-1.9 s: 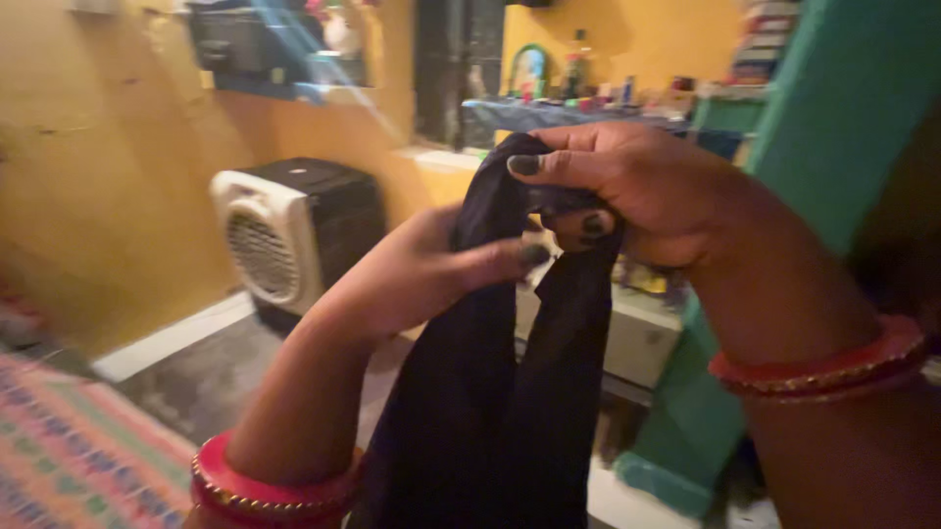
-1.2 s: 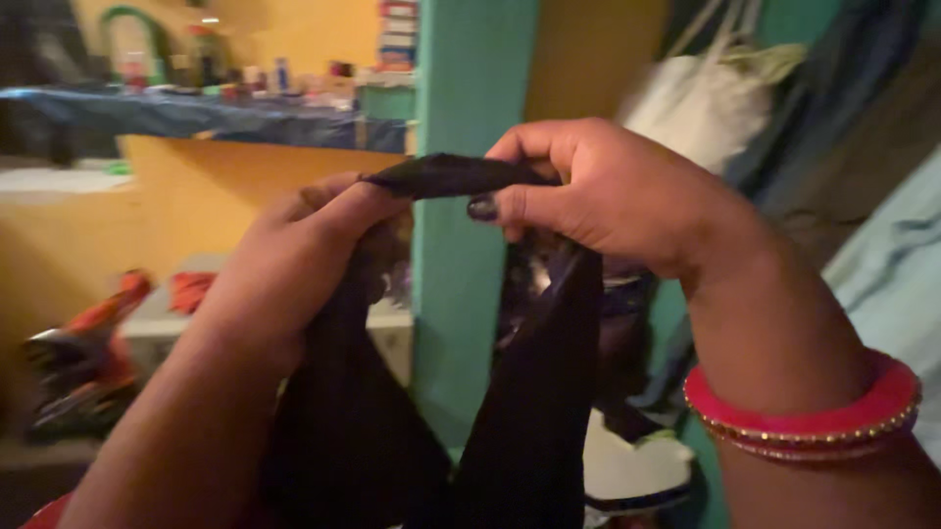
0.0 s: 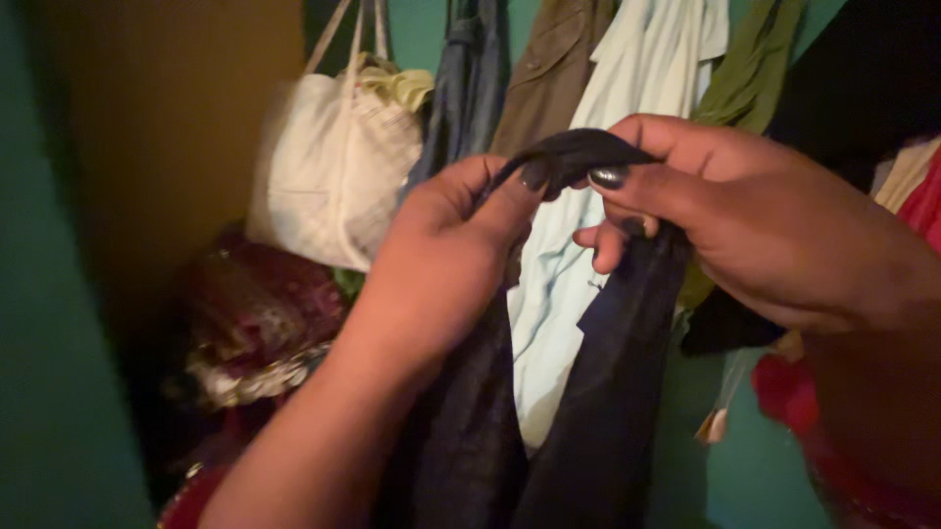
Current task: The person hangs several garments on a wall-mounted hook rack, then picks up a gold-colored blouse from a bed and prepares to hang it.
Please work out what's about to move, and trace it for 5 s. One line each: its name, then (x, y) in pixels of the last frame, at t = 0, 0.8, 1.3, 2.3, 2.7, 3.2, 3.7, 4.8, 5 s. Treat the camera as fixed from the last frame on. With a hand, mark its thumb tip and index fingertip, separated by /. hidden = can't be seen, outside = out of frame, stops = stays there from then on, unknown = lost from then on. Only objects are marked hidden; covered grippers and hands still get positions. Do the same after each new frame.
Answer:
dark navy garment: (566, 419) (624, 187) (700, 133) outside outside outside outside outside outside
left hand: (529, 182)/(546, 196) (661, 52)/(681, 26) outside outside outside outside stops
right hand: (614, 182)/(582, 198) outside outside outside outside outside outside outside outside

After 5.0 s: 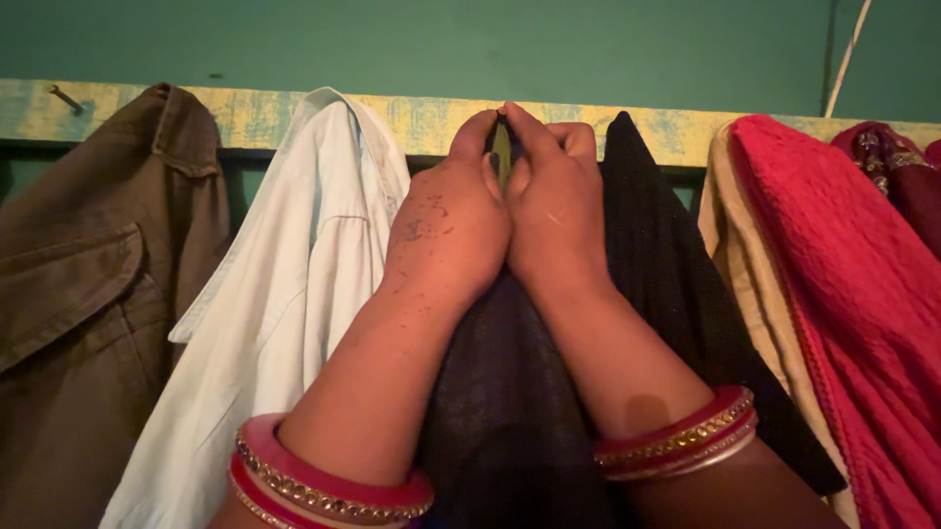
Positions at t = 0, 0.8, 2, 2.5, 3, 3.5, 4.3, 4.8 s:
dark navy garment: (507, 419) (517, 432) outside outside outside outside outside outside
left hand: (489, 159)/(478, 116) (490, 170)/(481, 121) (500, 178)/(490, 153) (507, 184)/(488, 149) (523, 172)/(493, 145) (556, 301)/(467, 216) (557, 390)/(487, 302) (479, 484)/(461, 513)
right hand: (520, 159)/(510, 110) (499, 165)/(508, 113) (529, 153)/(533, 131) (521, 165)/(526, 127) (519, 181)/(536, 113) (590, 294)/(642, 189) (561, 328)/(612, 258) (568, 441)/(540, 415)

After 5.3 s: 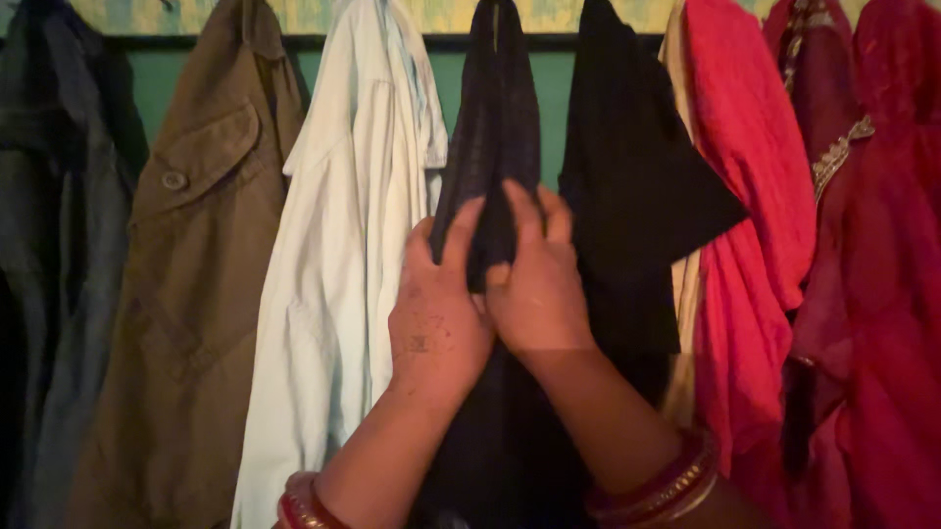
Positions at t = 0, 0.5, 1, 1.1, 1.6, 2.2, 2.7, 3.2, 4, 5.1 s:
dark navy garment: (493, 257) (492, 340) (500, 365) (496, 363) (507, 394) (504, 400) (509, 355) stops
left hand: (478, 297)/(470, 201) (491, 422)/(418, 340) (436, 461)/(400, 375) (435, 462)/(382, 381) (447, 509)/(437, 422) (430, 500)/(378, 417) (466, 493)/(452, 422) (364, 467)/(341, 398) (241, 500)/(211, 416) (293, 492)/(255, 411)
right hand: (501, 271)/(516, 181) (492, 405)/(529, 306) (530, 462)/(549, 373) (534, 449)/(569, 379) (516, 489)/(552, 407) (539, 500)/(584, 415) (543, 497)/(551, 418) (405, 460)/(388, 401) (321, 487)/(381, 394) (354, 470)/(340, 427)

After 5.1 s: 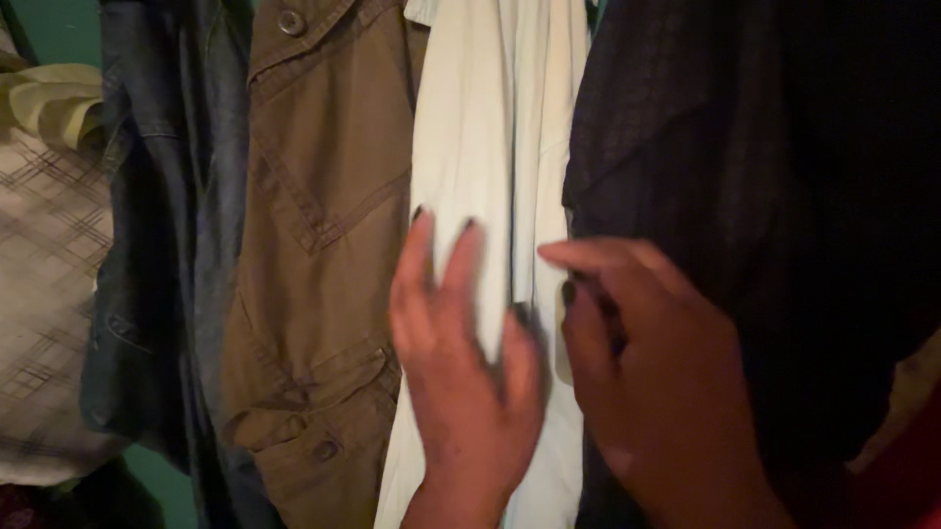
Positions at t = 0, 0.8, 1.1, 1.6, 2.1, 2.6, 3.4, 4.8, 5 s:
left hand: (505, 328)/(465, 238) (623, 324)/(606, 227) (723, 378)/(738, 297) outside outside outside outside unknown
right hand: (582, 311)/(557, 263) (791, 294)/(774, 217) (751, 379)/(770, 280) outside outside outside outside unknown

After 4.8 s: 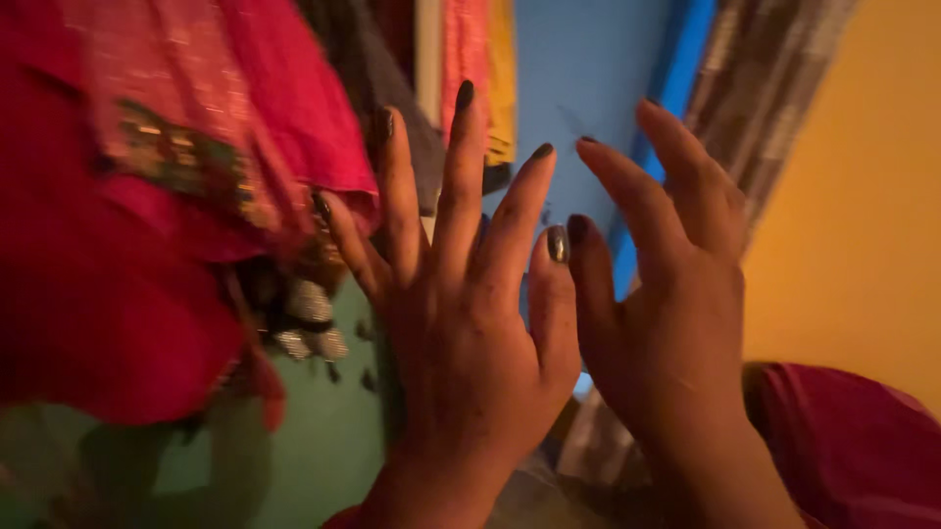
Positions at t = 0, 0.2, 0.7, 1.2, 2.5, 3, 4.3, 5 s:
left hand: (545, 257)/(550, 160) (697, 247)/(714, 144) outside outside unknown
right hand: (577, 225)/(587, 145) (731, 232)/(758, 147) outside unknown

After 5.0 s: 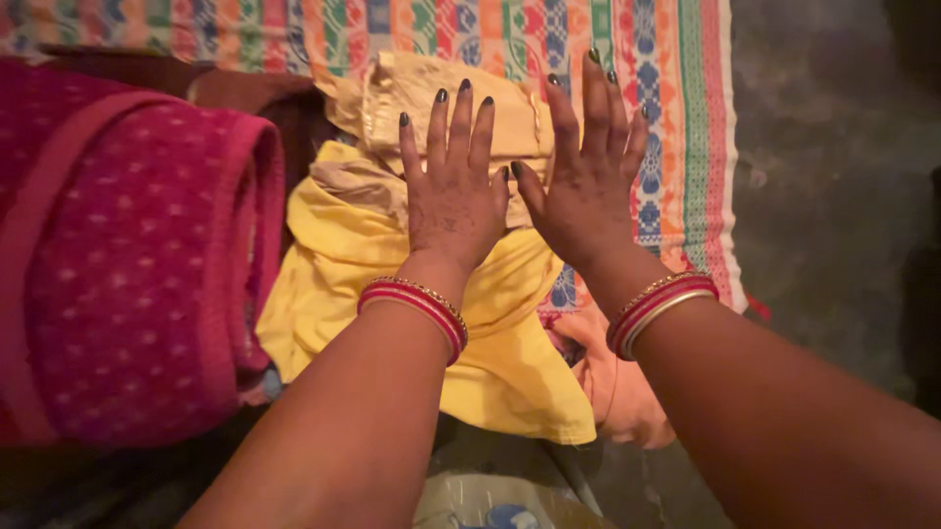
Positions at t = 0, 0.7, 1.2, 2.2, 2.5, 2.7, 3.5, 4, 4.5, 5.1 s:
gold blouse: (448, 125) (357, 216) (362, 196) (450, 116) (464, 146) (459, 159) (481, 227) (626, 266) outside hidden
left hand: (501, 177)/(484, 102) (473, 243)/(449, 180) (472, 250)/(450, 190) (491, 176)/(497, 146) (525, 196)/(532, 152) (531, 190)/(540, 145) (585, 131)/(564, 116) (774, 120)/(760, 75) unknown
right hand: (517, 171)/(554, 84) (485, 236)/(507, 167) (483, 242)/(518, 189) (523, 212)/(530, 175) (527, 204)/(559, 178) (541, 194)/(564, 168) (587, 147)/(610, 123) (761, 132)/(749, 107) unknown

